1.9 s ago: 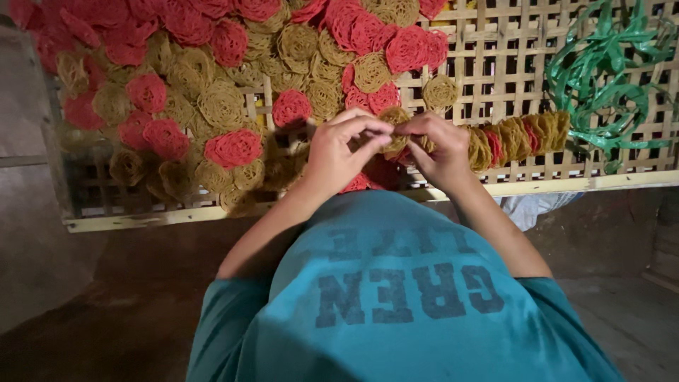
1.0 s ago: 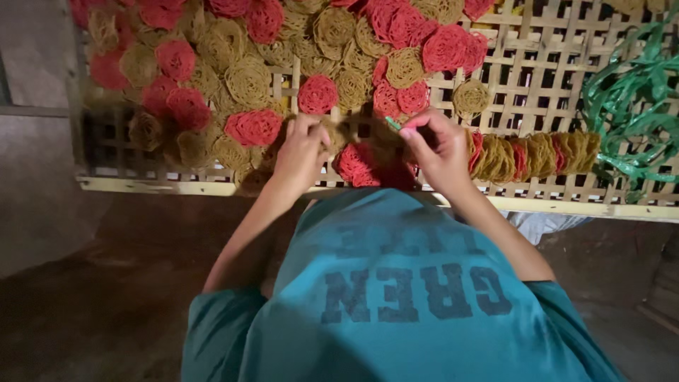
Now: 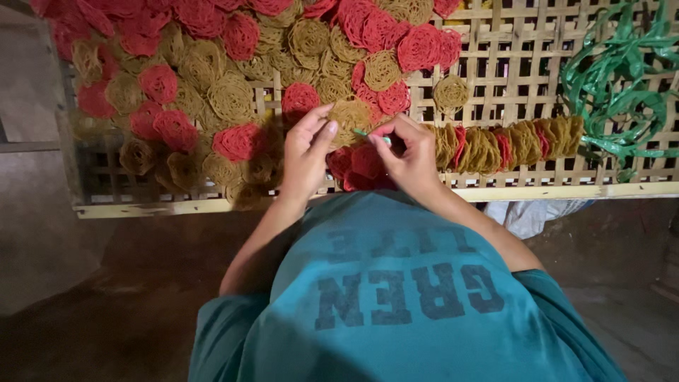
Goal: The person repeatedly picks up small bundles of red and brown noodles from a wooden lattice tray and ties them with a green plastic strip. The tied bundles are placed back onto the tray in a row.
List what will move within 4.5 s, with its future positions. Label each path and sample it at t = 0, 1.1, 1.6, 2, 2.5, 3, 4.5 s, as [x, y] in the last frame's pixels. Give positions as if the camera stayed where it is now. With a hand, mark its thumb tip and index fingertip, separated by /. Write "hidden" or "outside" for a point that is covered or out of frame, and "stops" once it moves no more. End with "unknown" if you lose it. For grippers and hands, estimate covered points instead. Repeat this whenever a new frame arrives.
green plastic strip: [363, 134] hidden hidden [420, 109] [390, 109] hidden hidden
brown noodle bundle: [348, 121] [381, 118] [395, 144] hidden hidden hidden hidden
brown noodle bundle: [382, 70] [382, 70] [382, 70] [386, 58] [374, 103] [382, 110] [399, 92]
left hand: [336, 124]/[337, 105] [372, 128]/[382, 116] [394, 119]/[401, 111] [379, 70]/[390, 50] [349, 106]/[359, 95] [360, 115]/[369, 105] [388, 91]/[394, 82]
right hand: [372, 138]/[376, 137] [395, 120]/[388, 132] [401, 133]/[405, 108] [428, 114]/[419, 114] [398, 114]/[401, 108] [392, 120]/[397, 116] [408, 102]/[411, 93]

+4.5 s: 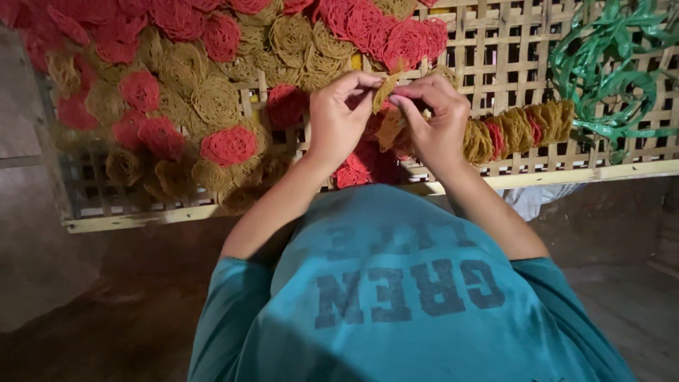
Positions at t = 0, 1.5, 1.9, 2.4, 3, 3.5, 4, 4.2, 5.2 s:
green plastic strip: hidden [385, 112] [390, 114] [364, 132] hidden hidden hidden hidden hidden
brown noodle bundle: hidden hidden [358, 125] [354, 119] [360, 117] [360, 118] [364, 119] [365, 121] [392, 152]
left hand: [376, 88]/[380, 79] [380, 169]/[364, 126] [348, 135]/[347, 120] [344, 136]/[339, 121] [351, 136]/[342, 120] [355, 137]/[343, 119] [360, 139]/[350, 118] [354, 141]/[352, 118] [371, 160]/[369, 147]
right hand: [396, 98]/[398, 89] [392, 111]/[395, 108] [401, 116]/[405, 112] [378, 137]/[383, 130] [375, 147]/[376, 134] [374, 148]/[375, 137] [376, 137]/[378, 129] [378, 137]/[379, 130] [406, 158]/[418, 146]

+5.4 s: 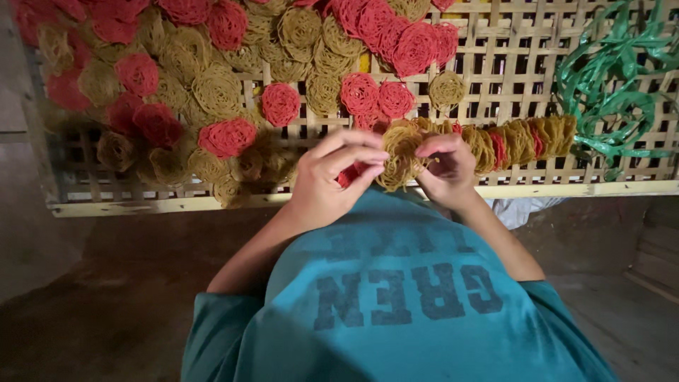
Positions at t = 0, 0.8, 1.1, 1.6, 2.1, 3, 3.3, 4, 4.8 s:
green plastic strip: hidden [382, 137] [381, 135] hidden hidden hidden hidden [402, 124] [378, 126]
brown noodle bundle: [400, 155] [372, 130] [373, 133] [377, 128] [380, 128] [391, 158] [390, 161] [394, 149] hidden
brown noodle bundle: [324, 93] [324, 93] [324, 93] [324, 93] [324, 93] [324, 93] [324, 93] [324, 93] [355, 112]
left hand: [380, 168]/[383, 157] [356, 138]/[356, 121] [359, 140]/[356, 123] [367, 144]/[364, 120] [369, 145]/[367, 120] [379, 158]/[385, 143] [385, 164]/[386, 157] [386, 115]/[385, 113] [339, 112]/[351, 97]
right hand: [413, 165]/[427, 153] [397, 142]/[397, 139] [392, 143]/[393, 133] [390, 143]/[394, 135] [387, 144]/[394, 136] [403, 162]/[412, 154] [399, 166]/[407, 159] [405, 131]/[405, 123] [386, 131]/[388, 125]

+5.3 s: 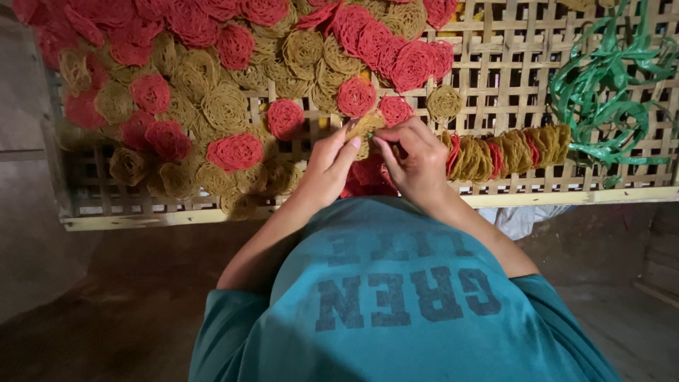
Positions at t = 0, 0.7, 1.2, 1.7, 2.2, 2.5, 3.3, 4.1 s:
green plastic strip: hidden hidden hidden hidden hidden hidden [400, 136] [370, 136]
brown noodle bundle: [364, 132] [373, 127] [380, 134] [395, 168] [393, 168] [385, 167] [380, 162] hidden
left hand: [357, 140]/[365, 119] [368, 142]/[376, 109] [365, 157]/[380, 119] [379, 173]/[384, 162] [380, 173]/[379, 167] [371, 157]/[371, 153] [285, 122]/[280, 109] [337, 132]/[351, 123]
right hand: [378, 139]/[381, 132] [377, 140]/[384, 135] [381, 138]/[394, 125] [404, 172]/[417, 164] [400, 173]/[411, 164] [396, 170]/[405, 162] [402, 143]/[397, 146] [380, 140]/[385, 135]

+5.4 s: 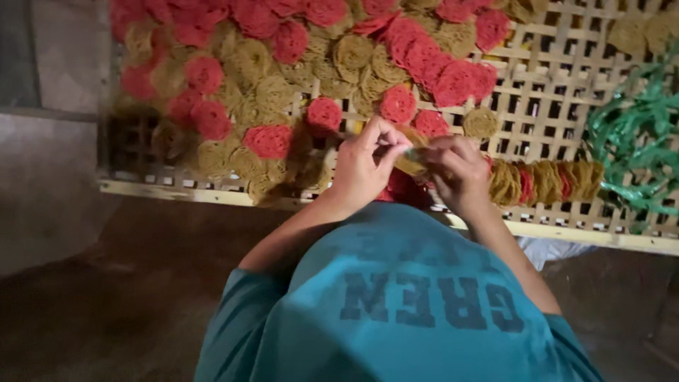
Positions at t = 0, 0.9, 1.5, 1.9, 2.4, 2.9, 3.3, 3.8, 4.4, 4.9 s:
green plastic strip: [410, 152] [406, 141] [414, 143] [419, 145] [426, 146] [465, 141] [452, 143] [418, 152] [399, 152] [417, 153]
brown noodle bundle: [410, 149] [420, 164] hidden hidden hidden hidden hidden hidden hidden hidden
brown noodle bundle: [274, 97] [309, 74] [411, 130] [412, 156] [415, 166] [431, 168] [427, 168] [420, 174] hidden hidden
brown noodle bundle: hidden hidden hidden hidden hidden hidden hidden [291, 135] [394, 146] [389, 158]
red noodle bundle: [274, 141] [274, 141] [274, 141] [274, 141] [274, 141] [274, 141] [269, 117] [277, 97] stops
left hand: [407, 142]/[395, 136] [295, 78]/[297, 63] [393, 139]/[398, 121] [401, 151]/[408, 146] [417, 142]/[421, 134] [293, 112]/[278, 91] [294, 132]/[264, 92] [282, 121]/[279, 111] [388, 152]/[393, 132] [378, 151]/[389, 144]
right hand: [431, 165]/[428, 154] [419, 146]/[421, 142] [413, 143]/[421, 139] [419, 152]/[426, 136] [432, 151]/[432, 149] [466, 146]/[465, 146] [456, 148]/[453, 149] [430, 156]/[430, 151] [408, 156]/[414, 149] [402, 157]/[405, 141]

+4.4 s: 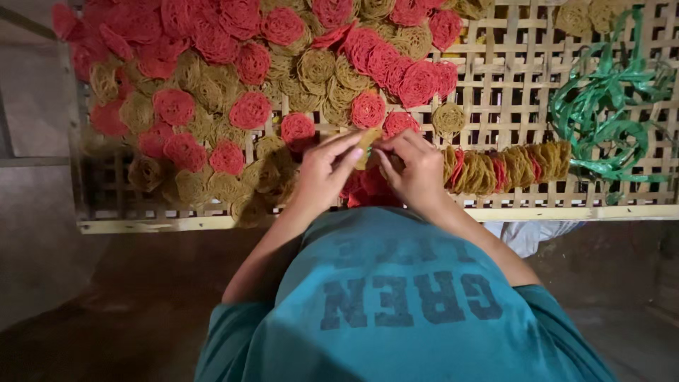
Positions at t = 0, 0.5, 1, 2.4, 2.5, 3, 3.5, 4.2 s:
green plastic strip: [370, 151] [388, 149] [406, 148] [369, 146] [370, 145] hidden hidden hidden
brown noodle bundle: [365, 145] [362, 157] [387, 160] hidden hidden hidden hidden hidden
red noodle bundle: [297, 131] [297, 131] [297, 131] [360, 143] [361, 143] [364, 145] [369, 145] [372, 146]
left hand: [360, 151]/[362, 132] [351, 152]/[360, 144] [359, 140]/[362, 123] [338, 142]/[358, 133] [339, 142]/[356, 134] [344, 145]/[362, 136] [349, 152]/[359, 140] [361, 143]/[361, 139]
right hand: [380, 153]/[385, 146] [374, 155]/[374, 139] [407, 151]/[397, 152] [379, 154]/[381, 148] [379, 152]/[381, 148] [377, 152]/[380, 148] [376, 152]/[379, 146] [380, 154]/[380, 139]

